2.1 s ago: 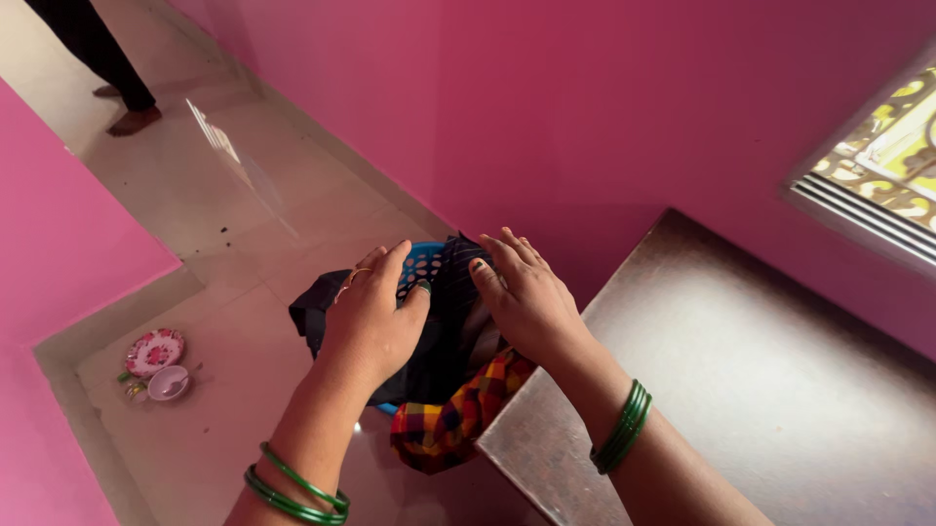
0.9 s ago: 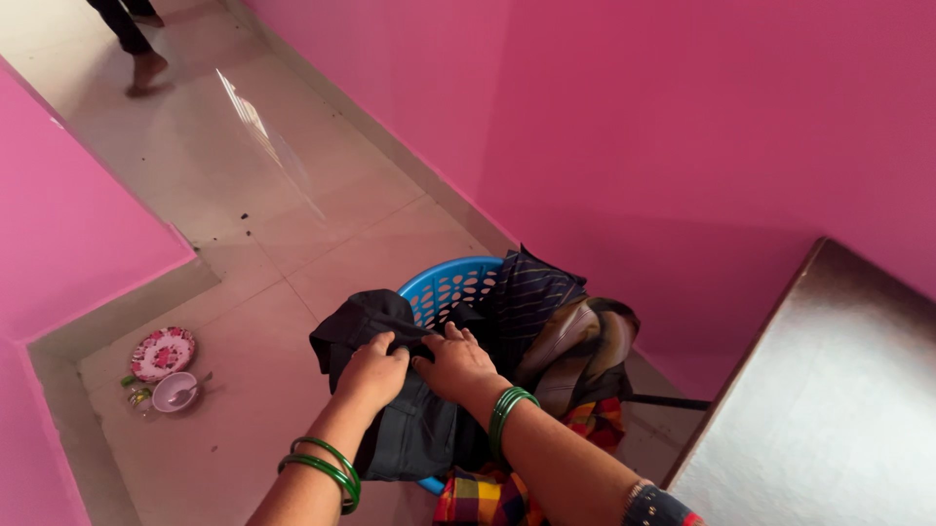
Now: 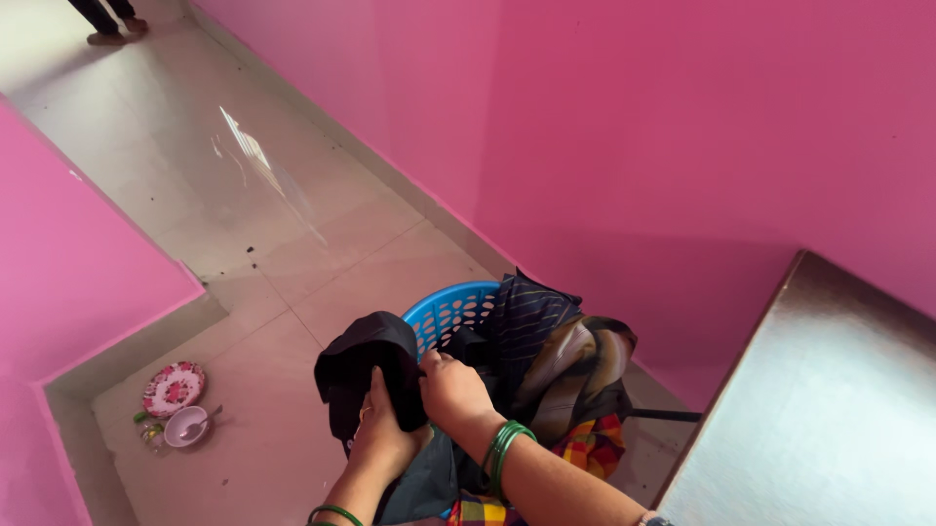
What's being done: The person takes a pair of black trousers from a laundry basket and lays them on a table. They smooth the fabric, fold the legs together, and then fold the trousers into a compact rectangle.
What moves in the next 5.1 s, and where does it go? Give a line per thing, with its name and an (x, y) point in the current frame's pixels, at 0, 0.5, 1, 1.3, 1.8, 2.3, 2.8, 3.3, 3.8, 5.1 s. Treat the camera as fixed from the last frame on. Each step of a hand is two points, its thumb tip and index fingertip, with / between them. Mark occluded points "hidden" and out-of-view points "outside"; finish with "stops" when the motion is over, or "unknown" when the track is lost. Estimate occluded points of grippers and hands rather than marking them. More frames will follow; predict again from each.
black trousers: (392, 394) (395, 433) (384, 461) (375, 446) (459, 502) outside hidden hidden outside outside
left hand: (427, 432)/(369, 366) (426, 467)/(360, 389) (401, 469)/(317, 371) (343, 426)/(239, 364) (316, 431)/(334, 414) (409, 358)/(455, 316) unknown
right hand: (423, 379)/(427, 369) (417, 401)/(422, 387) (381, 388)/(391, 373) (409, 301)/(415, 306) outside unknown

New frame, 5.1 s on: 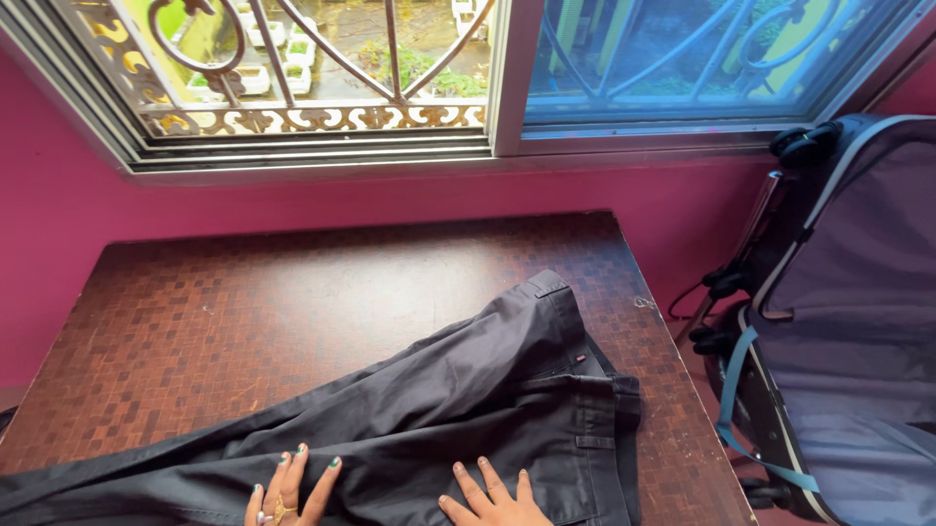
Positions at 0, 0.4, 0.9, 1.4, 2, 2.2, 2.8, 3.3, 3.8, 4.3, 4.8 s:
black trousers: (424, 431) (415, 430) (416, 437) (467, 460) (493, 458) (489, 447) (477, 414) (421, 364) (433, 366) (455, 372) (476, 380)
left hand: (333, 496)/(330, 457) (288, 511)/(297, 465) outside/(314, 525) (272, 520)/(271, 509) (268, 477)/(267, 452) (265, 463)/(266, 450) (238, 410)/(239, 404) (234, 281)/(194, 243) (378, 363)/(357, 319) (393, 354)/(375, 314) (458, 433)/(451, 371)
right hand: outside/(446, 494) (509, 512)/(472, 480) (558, 509)/(539, 505) outside (443, 396)/(437, 388) (469, 362)/(462, 351) (499, 311)/(495, 298) (501, 260)/(514, 233) (497, 326)/(502, 290) (538, 326)/(560, 292) (563, 398)/(557, 355)

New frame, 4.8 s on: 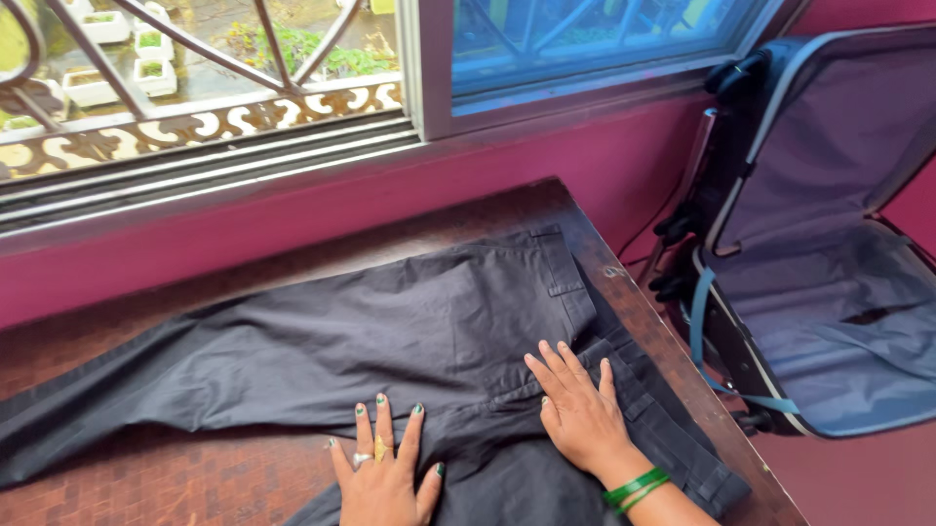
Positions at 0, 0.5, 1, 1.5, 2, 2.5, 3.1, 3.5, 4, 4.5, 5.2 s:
black trousers: (446, 387) (482, 387) (467, 402) (460, 425) stops
left hand: (439, 467)/(417, 400) (480, 460)/(464, 394) outside/(454, 483) outside outside outside outside outside outside outside outside
right hand: (544, 401)/(529, 355) (604, 410)/(592, 360) (574, 502)/(583, 445) (554, 520)/(562, 462) (562, 512)/(577, 454) outside/(485, 488) outside outside outside outside outside

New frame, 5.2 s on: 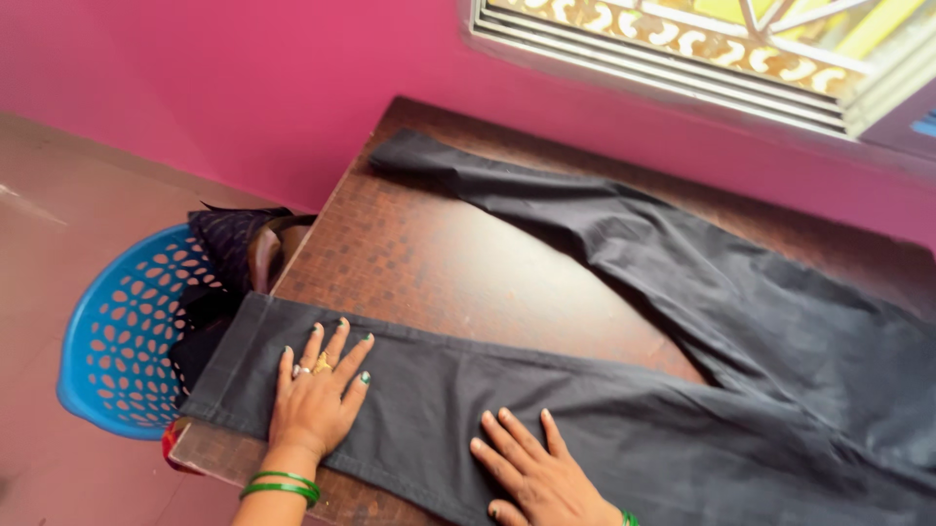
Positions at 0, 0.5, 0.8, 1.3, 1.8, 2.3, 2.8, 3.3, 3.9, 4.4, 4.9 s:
black trousers: (658, 402) (658, 402) (658, 402) (658, 402) (658, 402) (658, 402) (720, 375) (698, 365) (693, 340) (682, 341) (666, 328)
left hand: (364, 379)/(368, 340) (363, 385)/(370, 341) (347, 379)/(356, 336) (371, 337)/(358, 284) (484, 280)/(478, 259) (552, 262)/(552, 270) (549, 243)/(550, 248) (447, 187)/(461, 188) (349, 152)/(342, 141) (339, 153)/(335, 149) (338, 153)/(335, 148)
right hand: (492, 507)/(479, 442) (437, 489)/(415, 463) (400, 463)/(376, 435) (405, 432)/(396, 409) (514, 358)/(522, 324) (610, 301)/(611, 267) (628, 276)/(625, 271) (597, 300)/(588, 265) (595, 285)/(585, 263) (568, 296)/(570, 239) (517, 270)/(519, 253)

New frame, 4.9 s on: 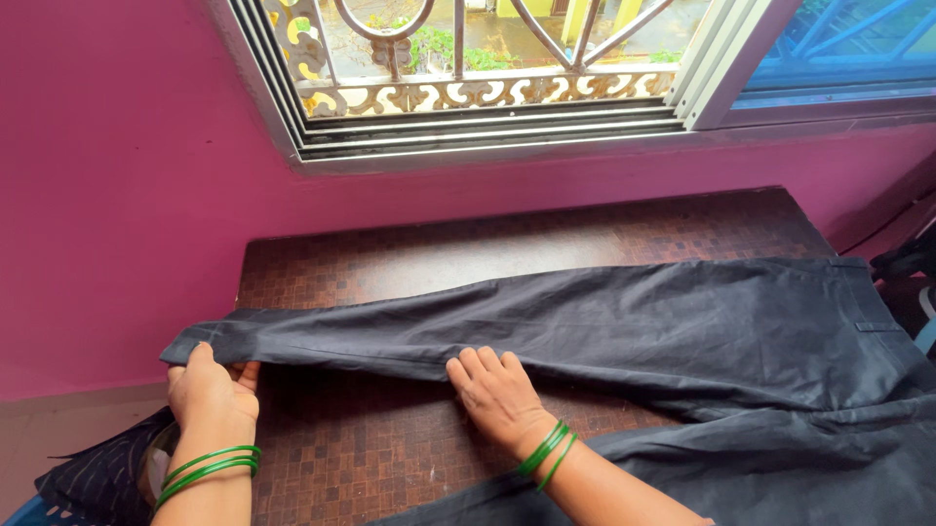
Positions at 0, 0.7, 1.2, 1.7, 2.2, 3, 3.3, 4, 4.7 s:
black trousers: (622, 358) (617, 375) (648, 390) (630, 389) (649, 374) (671, 369) (689, 366) (776, 370) (800, 392)
left hand: (202, 347)/(196, 339) (219, 391)/(177, 401) (507, 438)/(528, 373) (514, 458)/(526, 409) (525, 393)/(527, 345) (511, 408)/(505, 354) (498, 407)/(487, 359) (699, 446)/(686, 388) (685, 442)/(682, 385)
right hand: (463, 387)/(457, 369) (502, 406)/(488, 385) (546, 421)/(529, 396) (605, 449)/(604, 408) (682, 388)/(712, 353) (668, 371)/(688, 328) (693, 370)/(698, 328) (808, 449)/(824, 389) (804, 467)/(825, 409)

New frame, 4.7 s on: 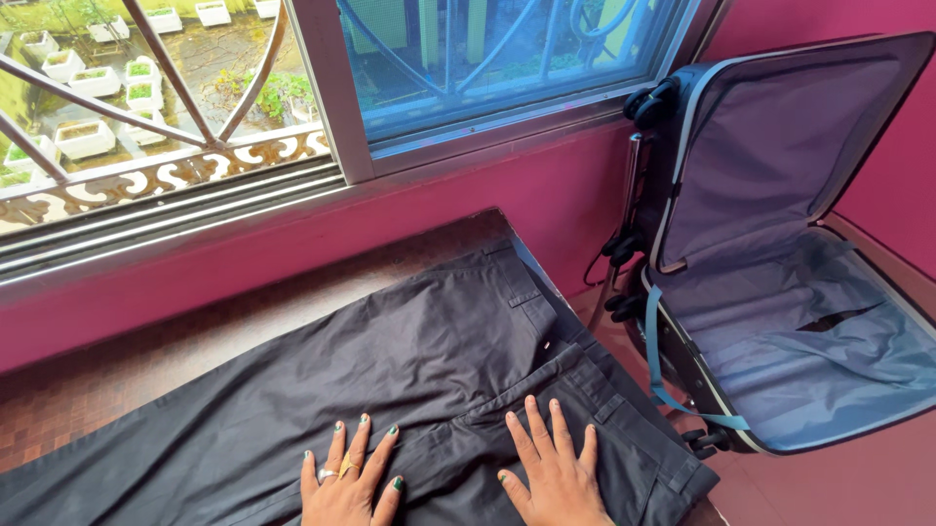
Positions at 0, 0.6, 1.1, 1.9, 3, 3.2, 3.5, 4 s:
black trousers: (417, 416) (417, 416) (417, 416) (417, 416) (457, 356) (458, 356) (463, 355) (478, 361)
left hand: (398, 485)/(393, 425) (398, 491)/(397, 435) (434, 469)/(424, 410) (515, 446)/(512, 408) (549, 353)/(560, 347) (549, 360)/(564, 357) (569, 371)/(572, 370) (559, 359)/(566, 345)
right hand: (501, 477)/(510, 413) (507, 499)/(516, 434) (505, 508)/(518, 442) (524, 512)/(528, 457) (600, 405)/(605, 390) (604, 409)/(607, 400) (592, 405)/(598, 393) (585, 397)/(596, 377)

